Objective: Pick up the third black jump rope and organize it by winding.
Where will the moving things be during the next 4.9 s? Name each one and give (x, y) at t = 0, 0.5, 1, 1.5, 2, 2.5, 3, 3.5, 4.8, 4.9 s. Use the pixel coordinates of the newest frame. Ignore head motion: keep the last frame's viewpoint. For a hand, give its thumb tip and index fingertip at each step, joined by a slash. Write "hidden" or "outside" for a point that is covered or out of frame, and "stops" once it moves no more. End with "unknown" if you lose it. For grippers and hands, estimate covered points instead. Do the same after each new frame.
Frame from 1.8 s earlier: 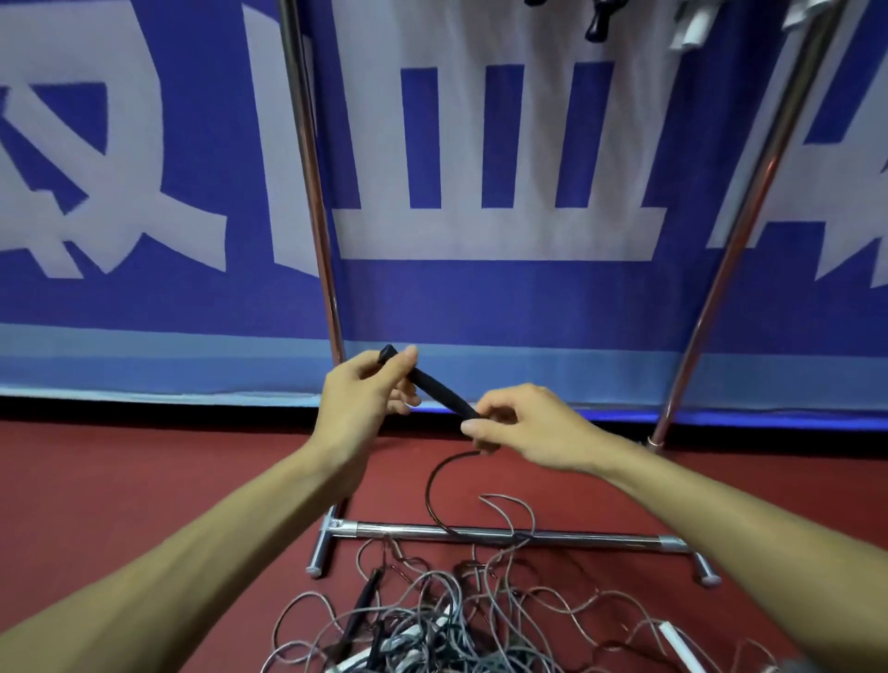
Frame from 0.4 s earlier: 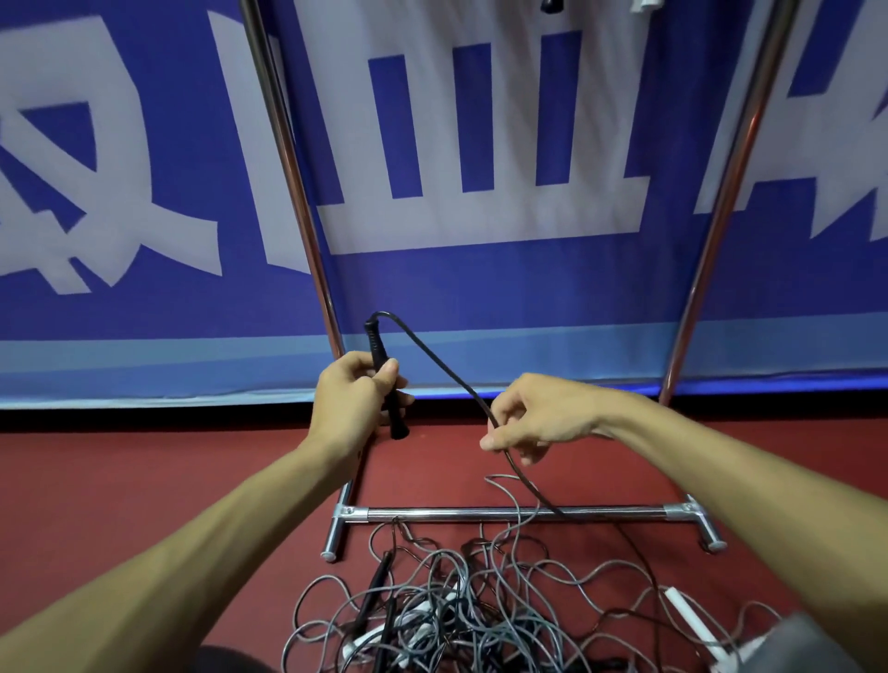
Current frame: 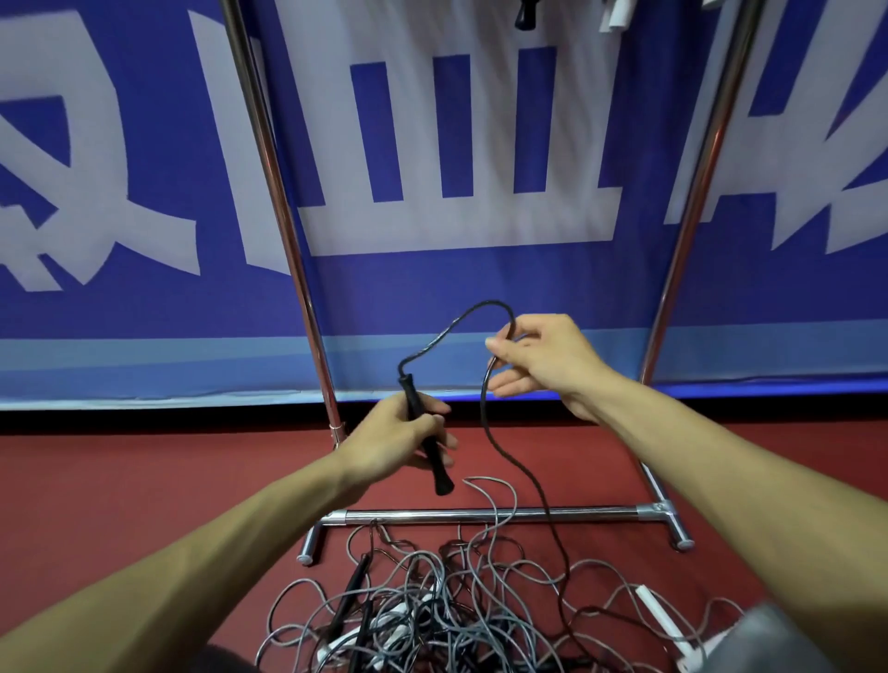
black jump rope: (425, 430) (469, 419) (395, 375) (410, 425) (480, 439) (413, 367) (366, 353) (427, 449) (360, 330) (355, 328)
left hand: (435, 420)/(444, 412) (492, 412)/(497, 414) (403, 345)/(409, 353) (430, 404)/(438, 409) (506, 438)/(511, 439) (417, 336)/(422, 335) (358, 321)/(363, 325) (454, 431)/(462, 427) (346, 299)/(353, 310) (341, 297)/(350, 305)
right hand: (486, 343)/(493, 348) (486, 320)/(489, 328) (465, 468)/(454, 470) (487, 359)/(478, 357) (516, 317)/(511, 314) (490, 394)/(460, 371) (440, 448)/(447, 450) (483, 330)/(481, 330) (412, 482)/(407, 482) (413, 461)/(409, 466)

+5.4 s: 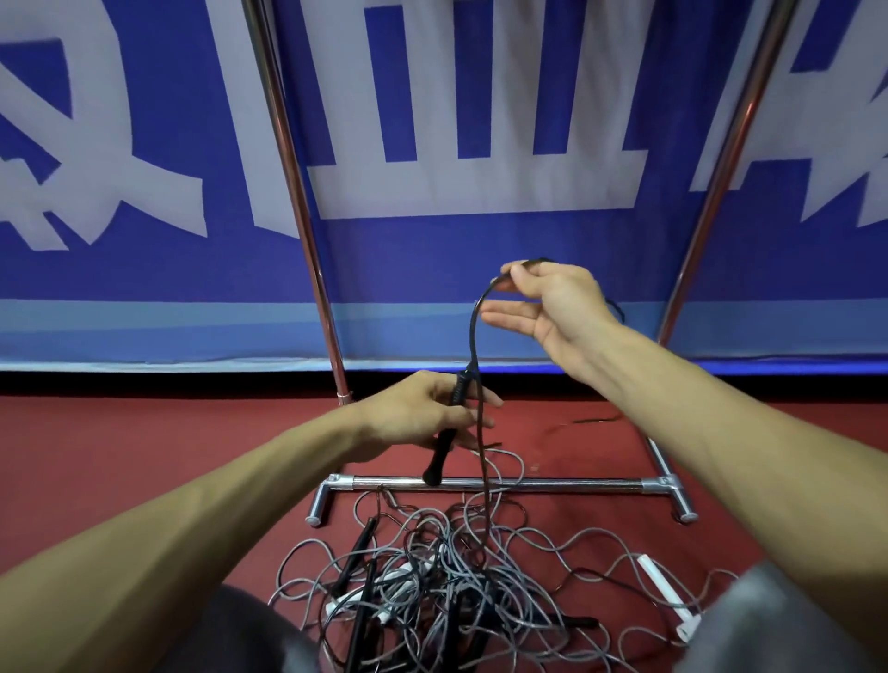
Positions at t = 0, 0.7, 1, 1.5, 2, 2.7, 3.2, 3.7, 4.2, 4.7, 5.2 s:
black jump rope: (452, 420) (414, 329) (366, 299) (411, 400) (453, 416) (372, 319) (432, 398) (438, 360) (373, 291) (417, 378) (432, 403)
left hand: (474, 416)/(496, 408) (422, 287)/(425, 289) (357, 261)/(356, 270) (439, 379)/(448, 375) (477, 393)/(486, 396) (361, 286)/(365, 294) (458, 374)/(469, 360) (447, 327)/(449, 332) (363, 261)/(366, 269) (443, 350)/(447, 342) (462, 379)/(466, 383)
right hand: (511, 268)/(498, 275) (502, 365)/(469, 357) (435, 418)/(424, 419) (482, 303)/(469, 304) (550, 284)/(545, 283) (448, 402)/(441, 394) (523, 288)/(518, 274) (506, 286)/(496, 309) (426, 423)/(424, 415) (495, 290)/(493, 298) (531, 259)/(527, 263)

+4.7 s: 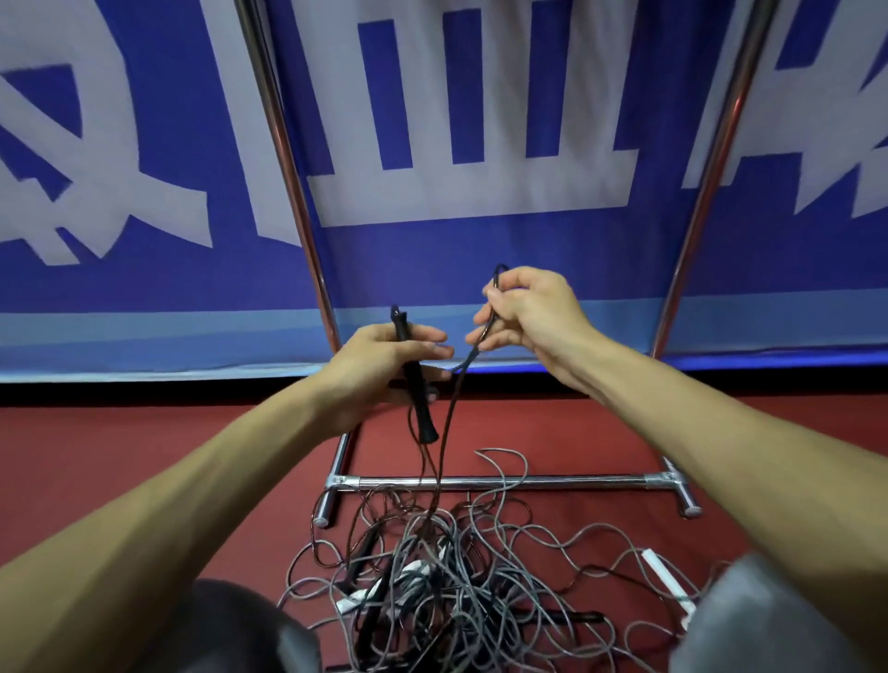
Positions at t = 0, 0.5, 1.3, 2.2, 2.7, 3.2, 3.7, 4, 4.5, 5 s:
black jump rope: (415, 377) (430, 401) (369, 306) (447, 399) (376, 300) (396, 380) (454, 411) (472, 389) (464, 393) (419, 362)
left hand: (439, 350)/(444, 342) (459, 377)/(463, 381) (355, 266)/(368, 271) (468, 366)/(473, 368) (364, 266)/(369, 269) (415, 346)/(423, 342) (478, 375)/(493, 371) (483, 372)/(500, 349) (460, 340)/(486, 356) (429, 362)/(409, 360)
right hand: (489, 290)/(487, 298) (522, 259)/(519, 263) (425, 410)/(422, 421) (527, 283)/(524, 282) (451, 408)/(439, 410) (480, 336)/(481, 346) (511, 289)/(503, 295) (490, 293)/(482, 296) (489, 302)/(494, 292) (497, 311)/(519, 345)

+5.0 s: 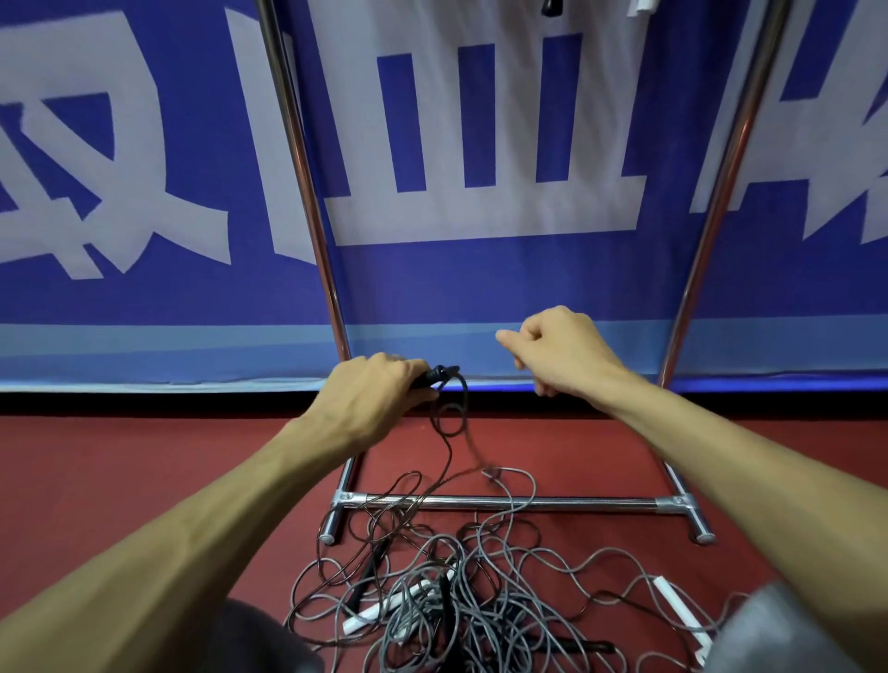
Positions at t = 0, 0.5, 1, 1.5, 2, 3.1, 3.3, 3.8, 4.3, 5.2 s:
black jump rope: (430, 380) (438, 372) (440, 359) (441, 365) (450, 368) (362, 295) (349, 288) (406, 351) (483, 399) (418, 393)
left hand: (440, 380)/(420, 378) (455, 373)/(445, 359) (449, 362)/(442, 348) (449, 368)/(428, 374) (473, 380)/(444, 394) (379, 295)/(377, 318) (369, 281)/(368, 302) (421, 353)/(391, 380) (479, 396)/(449, 402) (397, 381)/(393, 417)
right hand: (507, 331)/(529, 366) (469, 318)/(473, 366) (448, 335)/(465, 367) (458, 347)/(470, 360) (465, 325)/(493, 350) (435, 409)/(434, 410) (438, 432)/(443, 441) (478, 375)/(484, 385) (488, 347)/(508, 334) (437, 439)/(443, 442)

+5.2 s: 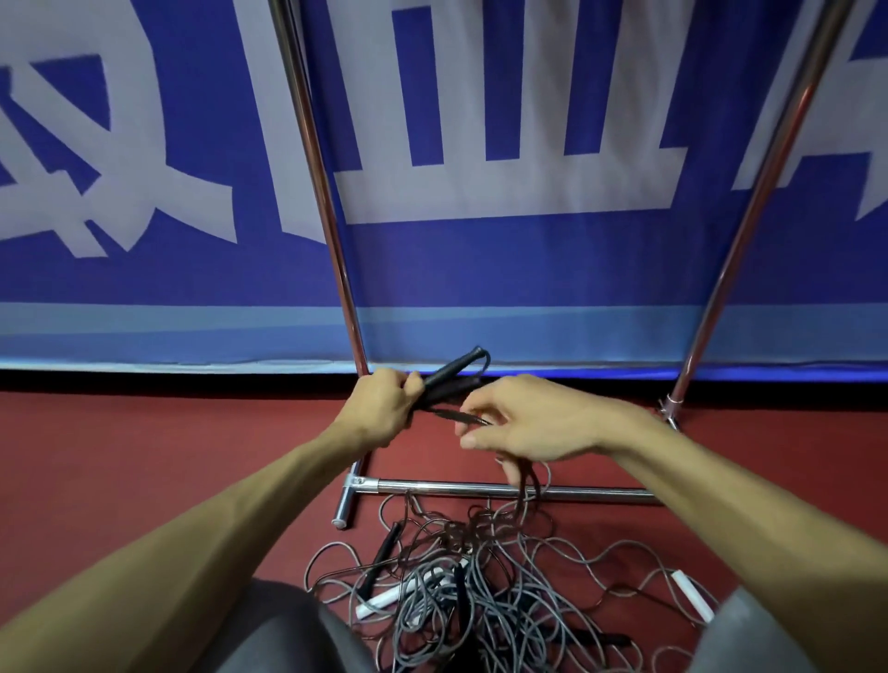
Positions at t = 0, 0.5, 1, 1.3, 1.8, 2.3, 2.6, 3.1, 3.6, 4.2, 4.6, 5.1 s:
black jump rope: (437, 387) (489, 402) (507, 395) (494, 356) (464, 366) (489, 433) (510, 447) (452, 335) (438, 385) (500, 441) (504, 429) (475, 356)
left hand: (414, 372)/(410, 411) (476, 356)/(434, 410) (509, 426)/(491, 395) (474, 393)/(474, 381) (464, 372)/(471, 366) (497, 475)/(459, 435) (511, 473)/(495, 462) (442, 355)/(446, 347) (425, 404)/(417, 383) (477, 458)/(479, 433) (528, 466)/(508, 422) (462, 376)/(467, 368)
right hand: (459, 438)/(465, 442) (510, 342)/(512, 367) (531, 340)/(538, 359) (538, 329)/(530, 344) (531, 450)/(524, 434) (525, 395)/(504, 406) (517, 399)/(534, 392) (490, 398)/(489, 423) (519, 419)/(517, 439) (522, 381)/(518, 398) (512, 367)/(521, 393) (504, 365)/(495, 406)

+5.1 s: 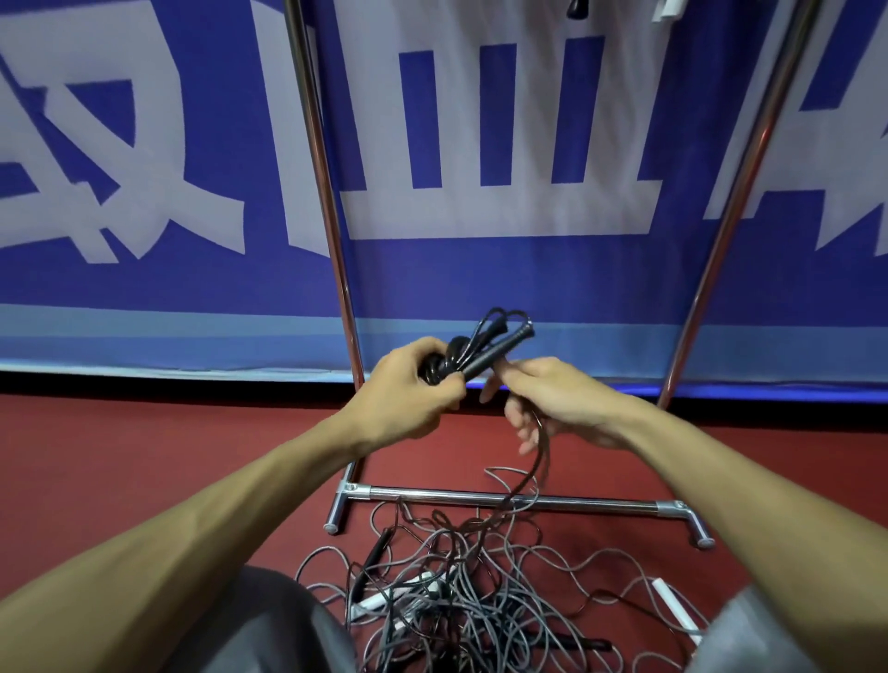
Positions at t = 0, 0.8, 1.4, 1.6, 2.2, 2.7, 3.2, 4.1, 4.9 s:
black jump rope: (465, 358) (457, 424) (489, 431) (492, 387) (422, 357) (481, 434) (485, 368) (462, 394) (475, 354)
left hand: (452, 376)/(457, 368) (457, 444)/(443, 411) (500, 467)/(498, 426) (507, 420)/(498, 401) (428, 363)/(437, 360) (455, 453)/(472, 434) (487, 394)/(486, 383) (461, 411)/(458, 370) (471, 373)/(482, 368)
right hand: (491, 367)/(482, 405) (518, 401)/(480, 414) (501, 386)/(509, 394) (517, 386)/(515, 406) (488, 423)/(478, 419) (498, 380)/(487, 385) (512, 368)/(501, 384) (501, 398)/(485, 412) (500, 378)/(482, 384)

